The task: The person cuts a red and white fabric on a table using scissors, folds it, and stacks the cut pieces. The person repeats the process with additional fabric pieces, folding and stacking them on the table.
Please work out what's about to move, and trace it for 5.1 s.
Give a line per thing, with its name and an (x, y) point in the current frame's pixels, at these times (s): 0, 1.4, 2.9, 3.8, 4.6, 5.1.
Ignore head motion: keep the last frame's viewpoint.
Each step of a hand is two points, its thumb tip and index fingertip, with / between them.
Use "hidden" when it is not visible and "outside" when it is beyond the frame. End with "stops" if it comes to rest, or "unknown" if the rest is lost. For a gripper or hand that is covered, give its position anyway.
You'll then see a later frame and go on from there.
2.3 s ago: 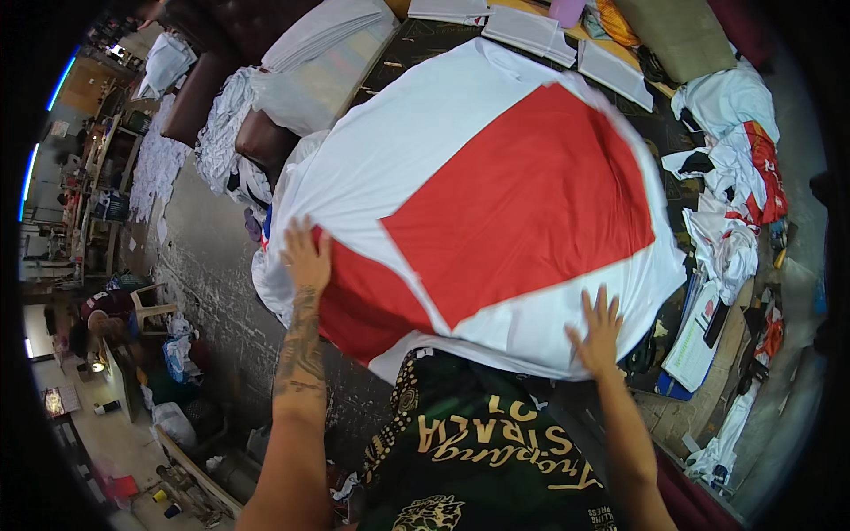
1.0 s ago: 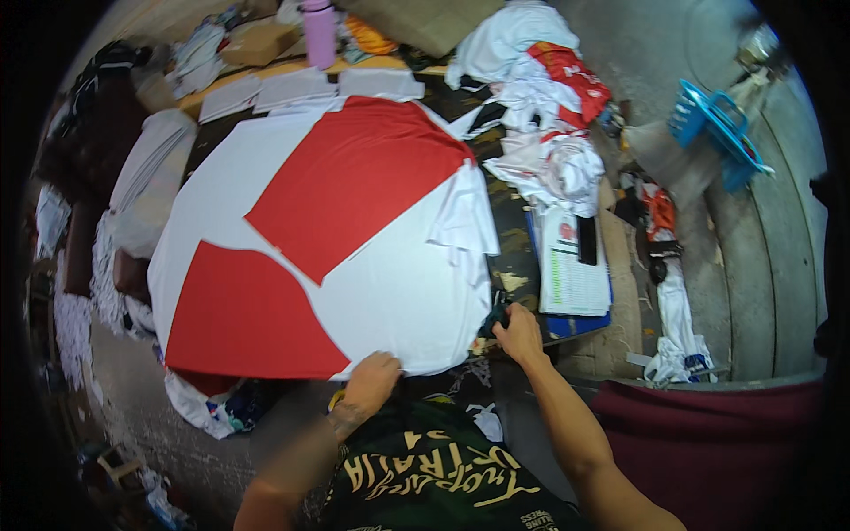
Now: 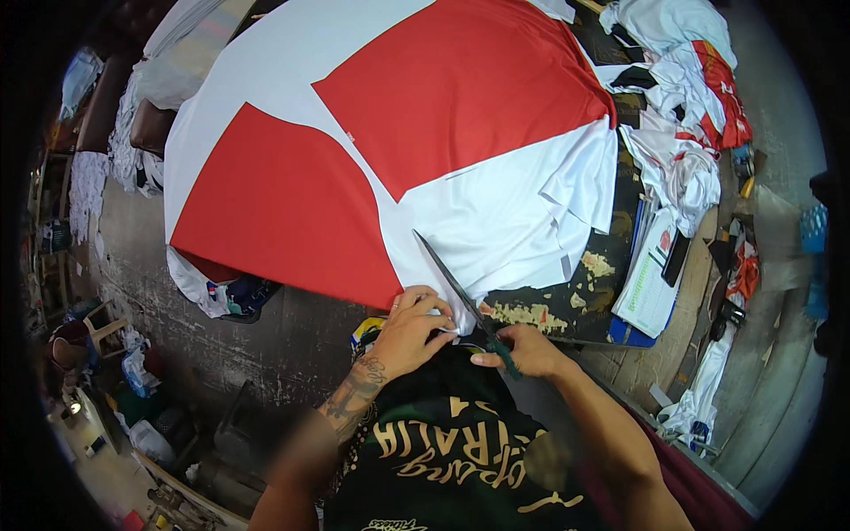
large green-handled scissors: (471, 309) (313, 88) (639, 289) stops
red and white fabric piece: (279, 192) (249, 164) (280, 265) (318, 176) (387, 136) (403, 131)
red and white fabric piece: (471, 113) (471, 113) (613, 52) (657, 40) stops
left hand: (447, 337)/(449, 329) (348, 180)/(352, 191) (270, 257)/(269, 244) (327, 206)/(290, 171) (326, 8)/outside (289, 217)/(272, 203)
right hand: (469, 361)/(500, 361) (300, 118)/(348, 137) (665, 91)/(701, 82) (398, 271)/(409, 236) (516, 56)/(537, 30) (486, 324)/(493, 323)

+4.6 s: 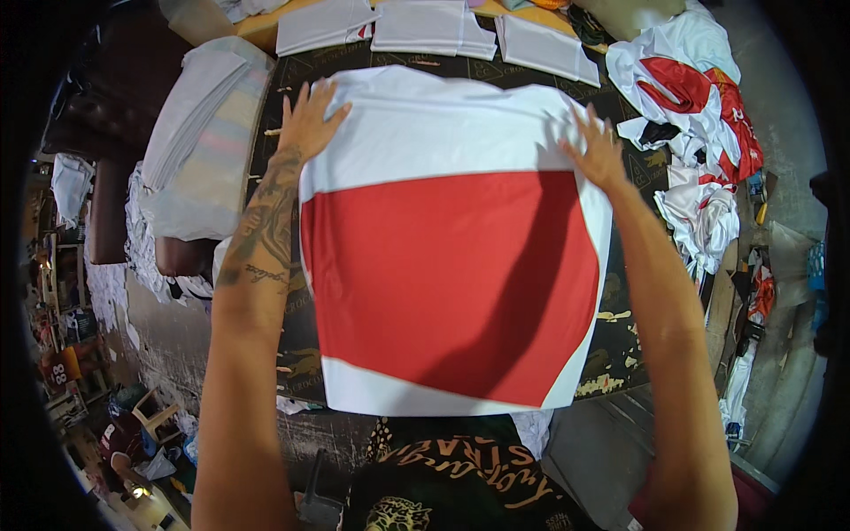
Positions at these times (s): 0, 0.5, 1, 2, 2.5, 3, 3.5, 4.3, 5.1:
red and white fabric piece: (452, 252) (465, 239) (464, 280) (465, 320) (444, 287) (415, 260) (397, 249) (476, 257) (481, 260)
left hand: (348, 110)/(333, 84) (375, 345)/(351, 331) (329, 383)/(365, 370) (287, 268)/(280, 266) (286, 231)/(276, 228) (331, 210)/(306, 174) (503, 209)/(494, 169) (346, 315)/(336, 318) (349, 249)/(329, 227)
right hand: (557, 143)/(571, 106) (556, 388)/(560, 384) (549, 404)/(549, 396) (662, 327)/(666, 319) (598, 203)/(604, 216) (559, 362)/(578, 352) (518, 365)/(525, 369) (571, 273)/(576, 251) (574, 300)/(579, 299)

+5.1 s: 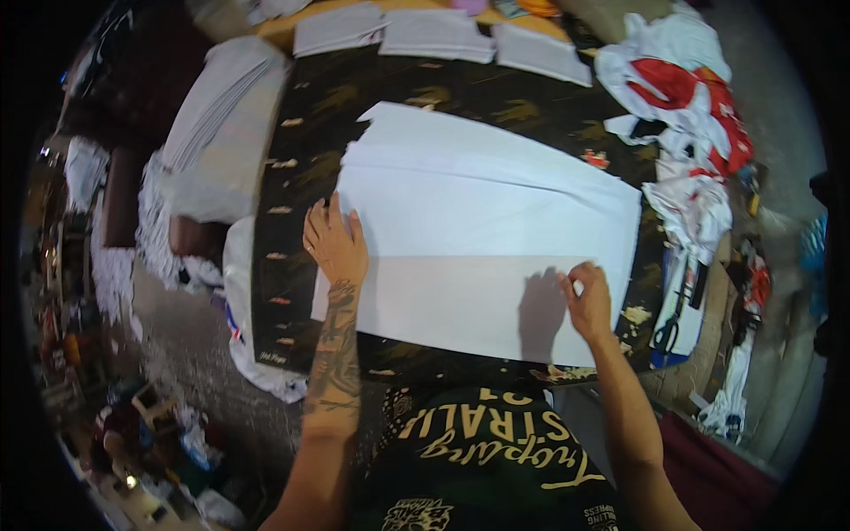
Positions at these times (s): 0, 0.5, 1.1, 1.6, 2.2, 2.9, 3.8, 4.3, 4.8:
red and white fabric piece: (660, 84) (660, 84) (660, 84) (660, 84) (650, 82) (802, 187) (480, 468) (518, 302) (457, 251)
left hand: (356, 223)/(338, 202) (495, 241)/(501, 215) (566, 313)/(574, 284) (564, 317)/(573, 289) (536, 311)/(535, 296) unknown
right hand: (567, 279)/(572, 278) (568, 349)/(579, 350) (578, 169)/(581, 163) (604, 163)/(606, 157) (676, 82)/(681, 76) unknown

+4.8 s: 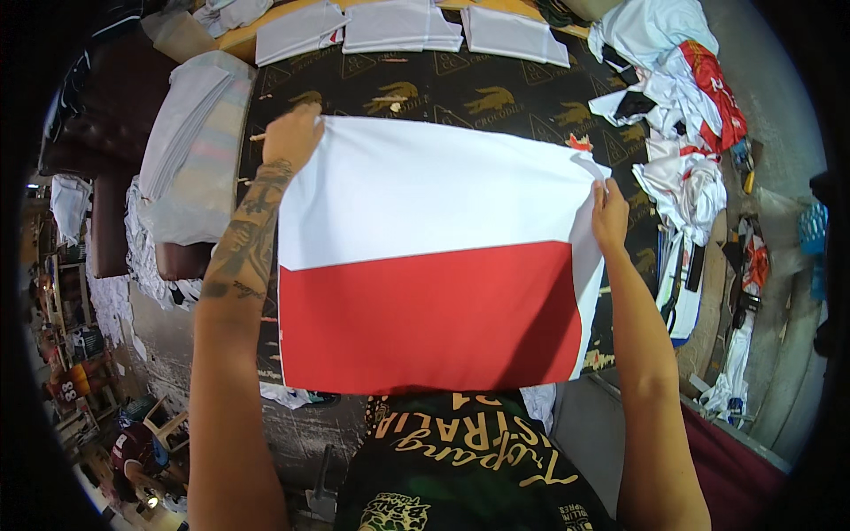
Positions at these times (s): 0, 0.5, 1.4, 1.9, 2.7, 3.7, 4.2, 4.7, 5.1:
red and white fabric piece: (438, 259) (436, 263) (433, 370) (460, 291) (464, 246) (461, 255) (433, 255) (434, 271) (443, 268)
left hand: (319, 121)/(313, 113) (308, 361)/(299, 354) (289, 422)/(264, 417) (307, 171)/(301, 178) (353, 122)/(336, 109) (330, 317)/(292, 303) (284, 235)/(277, 235) (268, 314)/(262, 317) (277, 320)/(272, 318)
right hand: (595, 180)/(601, 188) (546, 398)/(548, 385) (557, 429)/(565, 415) (614, 266)/(614, 278) (592, 191)/(601, 199) (561, 349)/(571, 359) (590, 338)/(597, 341) (610, 340)/(611, 344) (596, 347)/(599, 349)

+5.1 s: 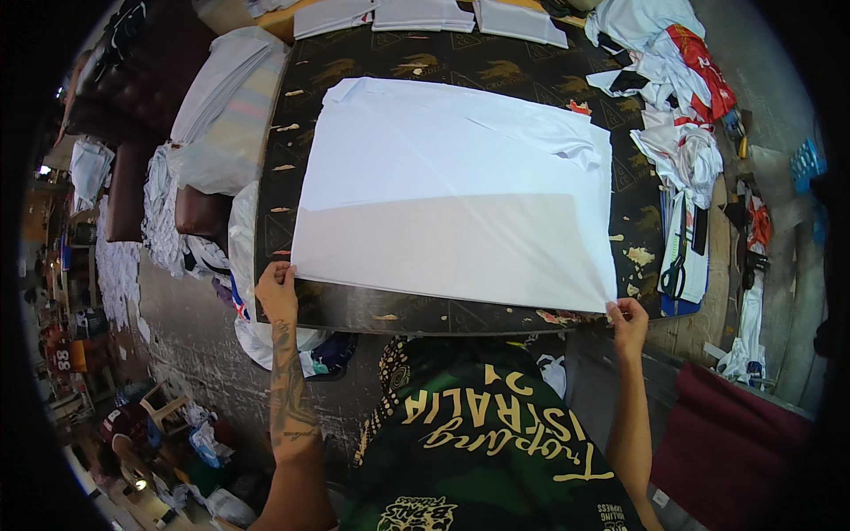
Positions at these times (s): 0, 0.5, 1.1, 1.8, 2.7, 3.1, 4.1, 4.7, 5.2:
red and white fabric piece: (458, 196) (490, 195) (518, 186) (504, 201) (513, 200) (478, 201) (432, 194) (482, 200) (504, 195)
left hand: (290, 266)/(286, 265) (537, 217)/(550, 193) (572, 173)/(586, 163) (464, 299)/(469, 290) (532, 288)/(538, 276) (416, 258)/(407, 237) (306, 273)/(292, 266) (511, 272)/(522, 254) (547, 217)/(547, 204)
right hand: (609, 303)/(612, 307) (571, 308)/(578, 295) (580, 319)/(585, 330) (593, 286)/(595, 302) (574, 315)/(583, 329) (583, 309)/(588, 282) (544, 307)/(546, 296) (643, 289)/(661, 277) (638, 292)/(645, 290)

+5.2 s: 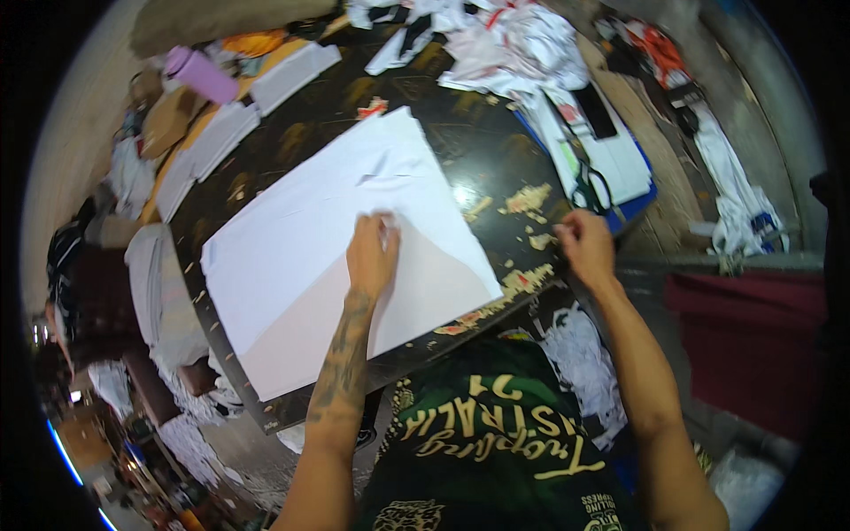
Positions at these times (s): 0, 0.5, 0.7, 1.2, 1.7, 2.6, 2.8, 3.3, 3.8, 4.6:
large green-handled scissors: (584, 170) (584, 170) (584, 170) (584, 170) (580, 168) (506, 337) (508, 336) (518, 325) (501, 301) (445, 269)
red and white fabric piece: (345, 252) (355, 247) (356, 249) (356, 251) (359, 255) (375, 251) (372, 253) (367, 254) (357, 256) (351, 257)
left hand: (401, 237)/(395, 224) (456, 308)/(451, 298) (434, 281)/(430, 265) (411, 269)/(401, 249) (473, 324)/(469, 310) (471, 318)/(468, 311) (469, 321)/(468, 313) (468, 323)/(469, 312) (468, 325)/(471, 314) (471, 338)/(469, 322)
right hand: (556, 234)/(565, 226) (498, 296)/(508, 299) (496, 296)/(504, 297) (497, 301)/(505, 301) (585, 197)/(596, 180) (495, 385)/(502, 364) (501, 388)/(517, 379) (524, 374)/(556, 369) (510, 349)/(545, 344) (446, 318)/(479, 327)

